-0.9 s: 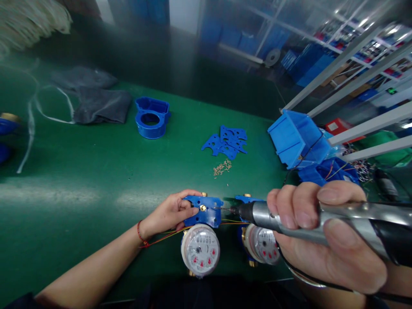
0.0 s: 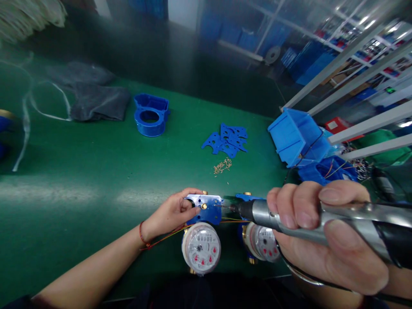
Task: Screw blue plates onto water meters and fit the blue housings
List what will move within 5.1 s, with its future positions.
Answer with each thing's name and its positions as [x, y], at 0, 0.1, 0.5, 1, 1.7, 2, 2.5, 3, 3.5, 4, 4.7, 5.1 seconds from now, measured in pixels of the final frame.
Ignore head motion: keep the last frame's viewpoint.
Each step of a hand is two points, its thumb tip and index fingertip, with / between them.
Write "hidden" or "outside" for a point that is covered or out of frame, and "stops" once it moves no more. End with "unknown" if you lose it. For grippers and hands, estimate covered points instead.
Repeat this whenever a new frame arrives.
electric screwdriver: [341, 223] [338, 223] [341, 227] [343, 234] [324, 228] [319, 228] [316, 228] [319, 237] [314, 227] [313, 228] [320, 173] [304, 176]
left hand: [202, 210]/[204, 195] [201, 210]/[205, 195] [201, 210]/[206, 195] [201, 209]/[205, 195] [199, 210]/[206, 196] [200, 211]/[206, 195] [199, 207]/[205, 191] [229, 263]/[230, 260] [228, 261]/[229, 258] [228, 260]/[229, 258] [233, 254]/[237, 252] [235, 261]/[238, 249]
right hand: [337, 228]/[335, 207] [330, 225]/[330, 208] [332, 231]/[336, 212] [328, 234]/[323, 215] [298, 225]/[296, 207] [276, 224]/[282, 208] [252, 219]/[261, 197] [240, 220]/[249, 208] [237, 208]/[248, 209] [234, 209]/[244, 208] [292, 166]/[295, 162] [278, 170]/[281, 166]

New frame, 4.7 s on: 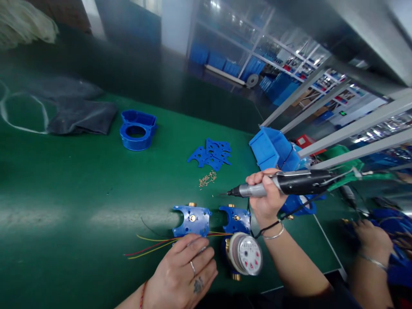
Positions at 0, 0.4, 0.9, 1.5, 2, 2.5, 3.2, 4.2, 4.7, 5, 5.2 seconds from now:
electric screwdriver: [285, 184] [272, 186] [332, 216] [350, 233] [357, 243] [347, 246] [276, 205] [255, 203] hidden hidden hidden
left hand: [214, 269]/[218, 267] [216, 276]/[220, 263] [209, 220]/[211, 205] [212, 226]/[214, 222] [214, 231]/[216, 229] [210, 263]/[215, 249] [216, 266]/[216, 264] [216, 266]/[214, 266] stops
right hand: [263, 178]/[266, 175] [252, 182]/[255, 178] [375, 216]/[355, 196] outside/[374, 210] outside/[384, 220] [410, 267]/[378, 231] [225, 213]/[231, 201] [196, 214]/[203, 203] unknown

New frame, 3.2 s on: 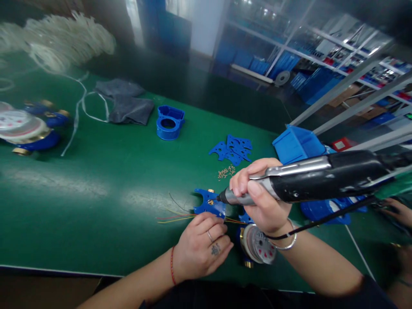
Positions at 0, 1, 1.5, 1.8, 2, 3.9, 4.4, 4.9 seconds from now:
electric screwdriver: [296, 182] [276, 180] hidden hidden hidden [273, 170] stops
right hand: [247, 184]/[254, 175] [221, 185]/[228, 176] unknown

